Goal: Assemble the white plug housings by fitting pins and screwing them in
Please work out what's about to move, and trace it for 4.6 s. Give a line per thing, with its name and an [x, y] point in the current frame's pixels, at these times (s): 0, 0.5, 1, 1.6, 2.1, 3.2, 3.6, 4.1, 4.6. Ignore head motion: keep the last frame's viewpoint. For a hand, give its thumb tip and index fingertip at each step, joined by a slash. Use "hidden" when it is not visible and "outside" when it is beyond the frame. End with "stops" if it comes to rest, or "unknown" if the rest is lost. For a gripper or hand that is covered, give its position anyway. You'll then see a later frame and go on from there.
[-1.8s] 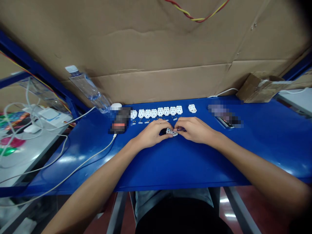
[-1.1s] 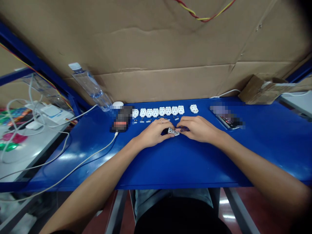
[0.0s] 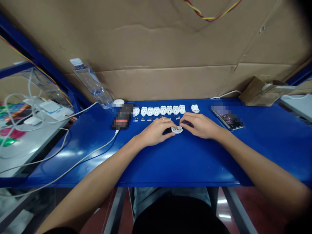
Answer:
small purple screwdriver: [187, 124] [196, 115] [194, 115] [187, 116] [183, 118] [183, 117] [184, 116] [183, 118] [181, 118]
right hand: [182, 125]/[180, 125] [192, 115]/[190, 116] [190, 116]/[189, 113] [185, 116]/[186, 106] [181, 120]/[181, 111] [182, 121]/[181, 107] [182, 122]/[181, 106] [181, 123]/[179, 112] [181, 124]/[180, 111]

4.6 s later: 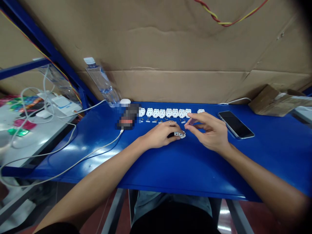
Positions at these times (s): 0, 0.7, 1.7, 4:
small purple screwdriver: [188, 123] [187, 124] [200, 116] [213, 120]
right hand: [188, 128]/[188, 115] [188, 130]/[188, 118] [196, 123]/[196, 109] [213, 121]/[211, 122]

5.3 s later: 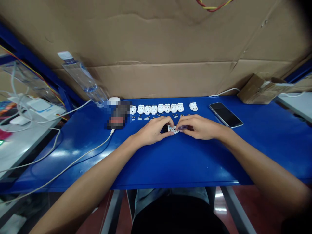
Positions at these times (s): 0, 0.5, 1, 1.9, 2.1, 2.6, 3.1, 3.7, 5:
white plug housing: [173, 129] [173, 130] [173, 130] [175, 129] [175, 129] [188, 106] stops
white plug housing: [194, 107] [194, 107] [194, 107] [194, 107] [194, 107] [194, 107] [194, 107] [194, 107] [171, 130]
small purple screwdriver: [185, 128] [188, 120] [188, 122] [186, 131] [186, 131] [194, 110] [197, 108] [199, 110] [184, 114]
left hand: [174, 133]/[173, 129] [173, 134]/[173, 129] [173, 133]/[174, 130] [169, 129]/[172, 126] [170, 130]/[173, 125] [171, 127]/[175, 120] [171, 128]/[176, 121] [171, 128]/[175, 122] [173, 133]/[174, 130]
right hand: [181, 130]/[177, 134] [184, 122]/[181, 122] [187, 122]/[185, 124] [184, 133]/[180, 135] [183, 132]/[179, 135] [193, 110]/[191, 111] [195, 109]/[192, 109] [198, 111]/[196, 111] [181, 118]/[182, 112]

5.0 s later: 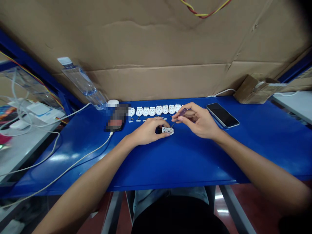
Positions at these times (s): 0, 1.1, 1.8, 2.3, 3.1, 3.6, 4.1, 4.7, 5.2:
small purple screwdriver: [180, 115] [179, 115] [176, 118] [175, 116] [175, 114] [180, 115] [183, 110] [180, 128] [177, 129]
right hand: [178, 119]/[179, 113] [174, 120]/[175, 107] [174, 121]/[167, 109] [174, 120]/[171, 109] [175, 120]/[173, 103] [179, 119]/[174, 106] [182, 115]/[177, 106] [174, 129]/[173, 130] [176, 129]/[174, 131]

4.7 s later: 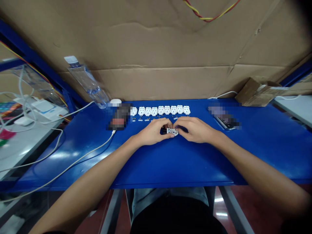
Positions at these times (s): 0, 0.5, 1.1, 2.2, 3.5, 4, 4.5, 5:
small purple screwdriver: [181, 128] [178, 129] [198, 114] [181, 116] [179, 119] [181, 119] [180, 121] [180, 119]
right hand: [176, 129]/[175, 130] [178, 129]/[175, 131] [197, 115]/[195, 117] [180, 120]/[181, 113] [178, 124]/[174, 113] [179, 124]/[176, 113] [178, 127]/[175, 112] [179, 123]/[176, 109]

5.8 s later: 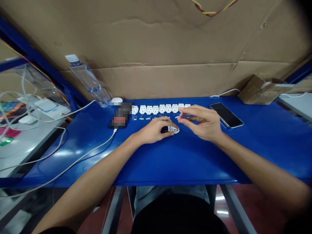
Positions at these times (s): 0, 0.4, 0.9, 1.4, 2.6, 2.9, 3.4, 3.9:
small purple screwdriver: [181, 116] [184, 115] [184, 116] [183, 118] [185, 125] [203, 111] [201, 110] [183, 129]
left hand: [175, 134]/[179, 131] [175, 134]/[179, 131] [175, 134]/[179, 130] [175, 134]/[179, 130] [175, 134]/[179, 130] [175, 134]/[181, 129] [175, 134]/[181, 124] [176, 134]/[180, 124]
right hand: [182, 121]/[180, 108] [182, 120]/[180, 104] [181, 123]/[177, 107] [182, 120]/[177, 106] [181, 128]/[181, 129] [200, 113]/[199, 115] [196, 111]/[190, 111] [180, 131]/[176, 133]

